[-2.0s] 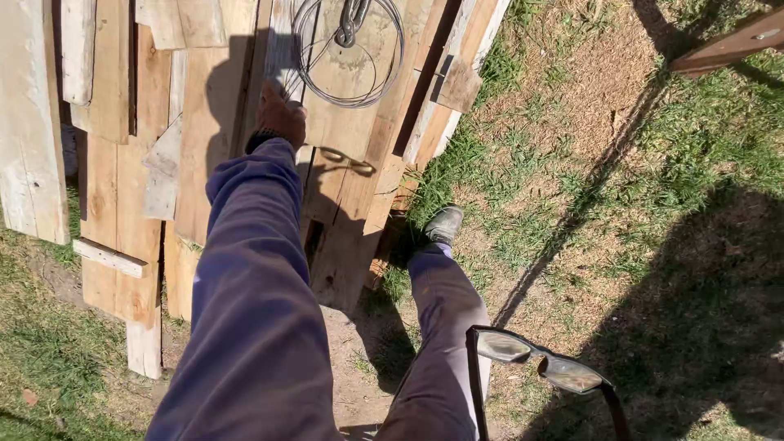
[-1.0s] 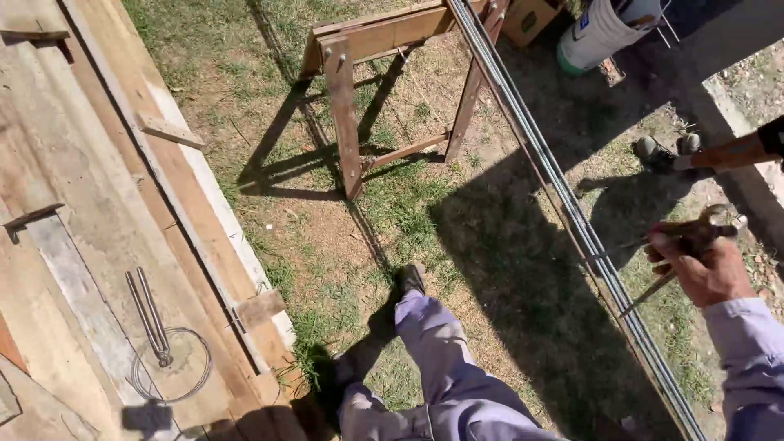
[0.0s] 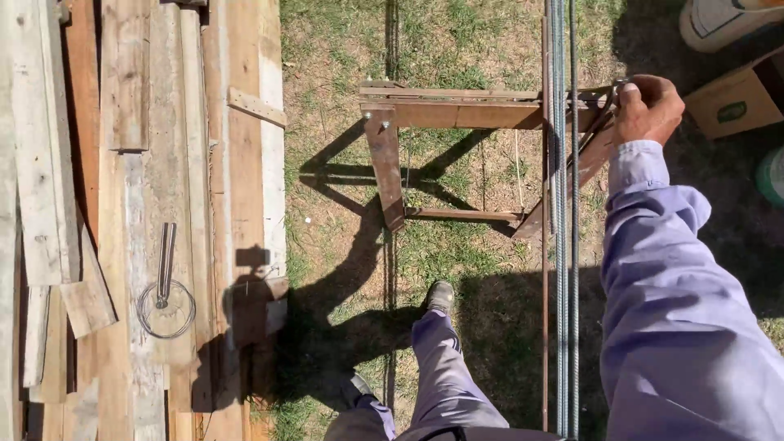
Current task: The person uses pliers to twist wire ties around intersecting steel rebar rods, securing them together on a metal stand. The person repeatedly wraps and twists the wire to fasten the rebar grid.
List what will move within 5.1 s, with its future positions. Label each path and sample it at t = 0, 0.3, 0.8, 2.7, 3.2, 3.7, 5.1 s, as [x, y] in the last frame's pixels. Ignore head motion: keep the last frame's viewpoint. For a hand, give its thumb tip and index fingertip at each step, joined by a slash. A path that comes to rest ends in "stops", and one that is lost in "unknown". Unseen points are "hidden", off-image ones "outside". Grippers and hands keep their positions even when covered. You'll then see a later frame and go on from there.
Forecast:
dark steel pincers: [603, 108] [630, 120] stops
long-handled steel tying pliers: [165, 267] [165, 267] [165, 267] [158, 253] [66, 232] [332, 215] [499, 296]
short piece of tie wire: hidden [238, 404] outside hidden hidden hidden hidden
left hand: [230, 426]/[235, 410] [227, 440]/[223, 426] outside unknown
right hand: [631, 88]/[631, 79] [392, 273]/[383, 249] outside [166, 281]/[161, 283] [50, 234]/[47, 211] [306, 215]/[315, 218] [470, 266]/[469, 260]

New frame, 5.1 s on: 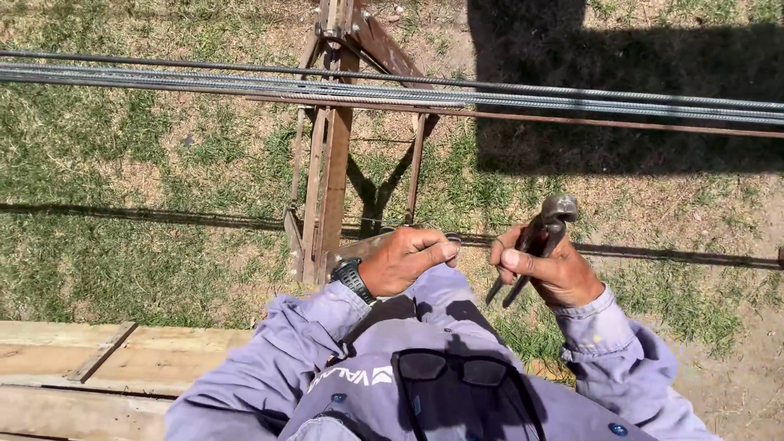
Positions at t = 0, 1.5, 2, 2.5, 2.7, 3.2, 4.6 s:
long-handled steel tying pliers: [537, 243] [518, 226] [506, 234] [487, 137] [489, 130] [481, 129] [453, 134]
short piece of tie wire: hidden hidden [422, 125] [421, 121] [418, 121] [419, 117] [429, 107]
rusty brown rebar rod: [527, 118] [527, 118] [527, 118] [507, 116] [501, 114] [497, 113] [471, 130]
left hand: [456, 245]/[453, 265] [444, 138]/[445, 143] [418, 134]/[421, 140] [411, 131]/[406, 140] [412, 129]/[414, 134] [411, 127]/[411, 132] [422, 113]/[423, 123]
right hand: [501, 258]/[493, 255] [502, 207]/[499, 202] [486, 220]/[483, 215] [473, 121]/[485, 107] [477, 109]/[481, 106] [467, 109]/[472, 108] [446, 127]/[447, 134]

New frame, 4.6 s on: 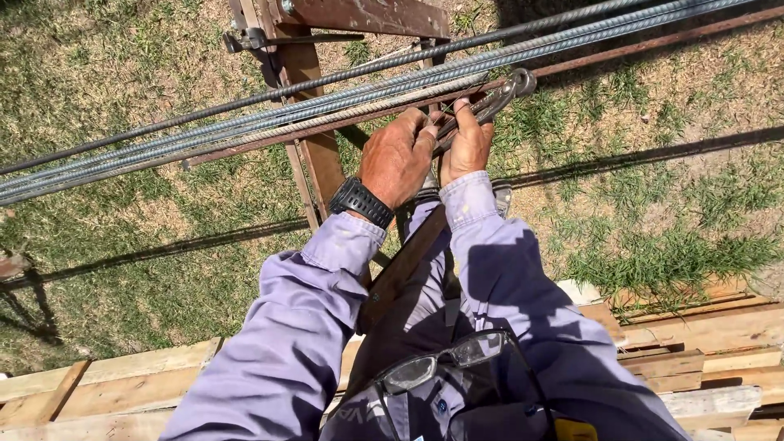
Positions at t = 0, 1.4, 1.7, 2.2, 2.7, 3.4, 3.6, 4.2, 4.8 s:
long-handled steel tying pliers: [478, 108] [517, 154] [515, 155] [505, 227] [486, 190] [475, 185] [487, 188] [513, 199] [492, 208]
short piece of tie wire: [434, 108] [452, 89] [445, 95] [443, 150] [454, 167] [450, 170] [457, 170] [454, 134] [456, 111]
gray ribbed rebar rod: [257, 137] [260, 144] [272, 161] stops
left hand: [426, 125]/[431, 133] [424, 111]/[422, 91] [414, 129]/[410, 117] [441, 150]/[445, 159] [456, 154]/[462, 154] [453, 151]/[460, 151] [467, 155]/[471, 158] [451, 154]/[455, 163] [488, 136]/[476, 144]
right hand: [466, 102]/[469, 107] [502, 114]/[505, 128] [507, 118]/[497, 133] [495, 223]/[484, 237] [478, 199]/[476, 194] [469, 201]/[461, 200] [479, 199]/[474, 211] [502, 204]/[503, 213] [472, 214]/[469, 219]

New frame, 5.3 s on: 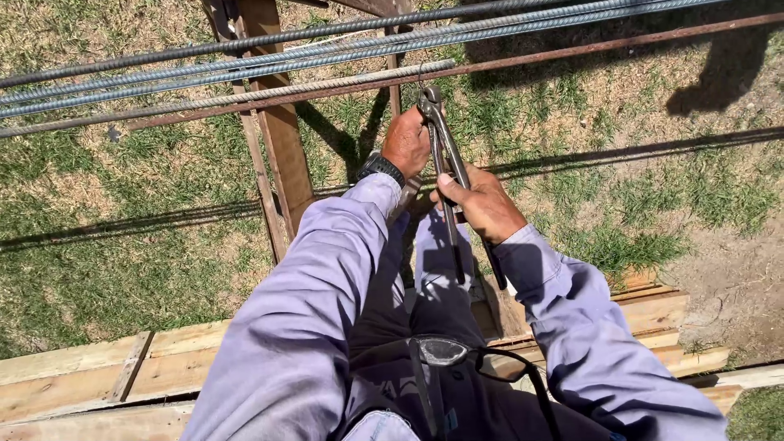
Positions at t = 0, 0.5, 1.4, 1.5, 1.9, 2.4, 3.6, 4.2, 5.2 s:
long-handled steel tying pliers: [453, 174] [442, 173] [446, 163] [447, 161] [444, 162] [454, 160] [450, 158] [446, 172] [443, 172]
left hand: [429, 124]/[445, 116] [451, 109]/[450, 123] [454, 121]/[459, 119] [444, 129]/[458, 116] [480, 120]/[463, 120] [419, 32]/[422, 44] [485, 97]/[462, 114] [479, 111]/[457, 122] [473, 135]/[465, 150]
right hand: [434, 181]/[434, 188] [436, 176]/[423, 168] [441, 165]/[440, 171] [432, 167]/[433, 173] [441, 174]/[437, 173] [442, 170]/[451, 173] [444, 195]/[460, 174] [442, 225]/[426, 205] [441, 229]/[439, 214]

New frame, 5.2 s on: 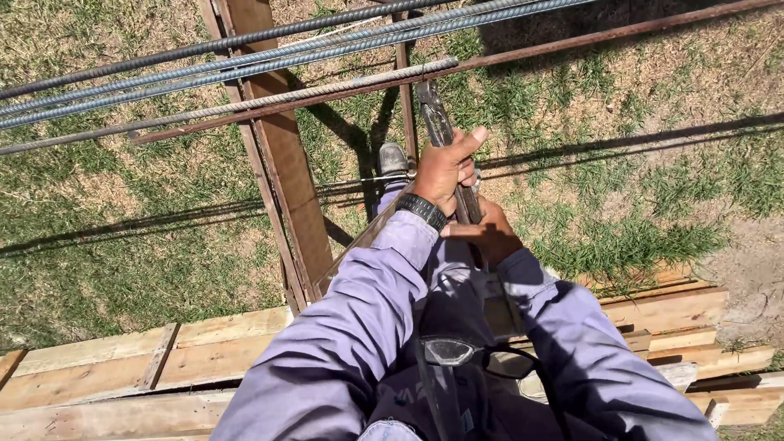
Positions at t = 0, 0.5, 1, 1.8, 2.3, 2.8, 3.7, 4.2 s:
long-handled steel tying pliers: [453, 169] [454, 171] [480, 155] [472, 151] [449, 160] [458, 168] [477, 185] [508, 205]
left hand: [483, 131]/[475, 146] [402, 53]/[431, 56] [400, 48]/[414, 108] [503, 117]/[479, 132] [479, 147]/[469, 147] [477, 132]/[473, 160] [479, 154]/[493, 174] [496, 186]/[529, 213]
right hand: [452, 228]/[451, 213] [451, 230]/[468, 225] [505, 213]/[516, 208] [492, 217]/[502, 206] [441, 237]/[448, 236] [446, 248]/[458, 213] [469, 238]/[475, 246] [504, 231]/[488, 232]

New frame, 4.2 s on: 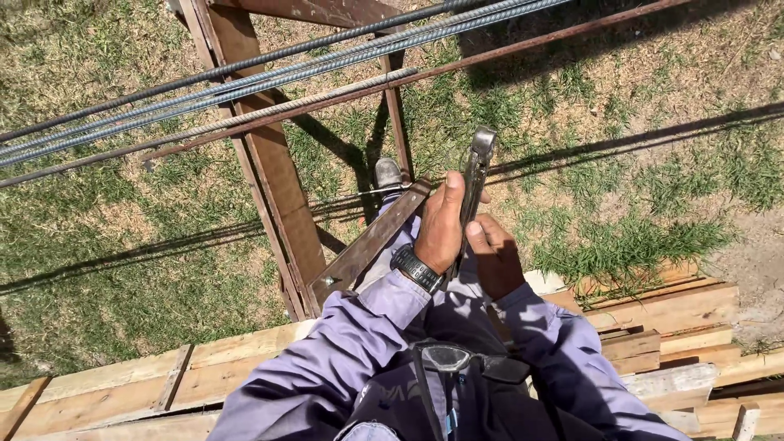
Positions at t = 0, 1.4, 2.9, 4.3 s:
long-handled steel tying pliers: [472, 196] [434, 166] [422, 162] [423, 160]
rusty brown rebar rod: [423, 75] [421, 72] [403, 80] [408, 77]
gray ribbed rebar rod: [208, 127] [215, 121] [227, 118] [226, 116]
left hand: [452, 176]/[490, 200] [332, 69]/[313, 99] stops
right hand: [474, 222]/[460, 224] [441, 192]/[420, 172] [435, 189]/[414, 171] [420, 195]/[420, 190]

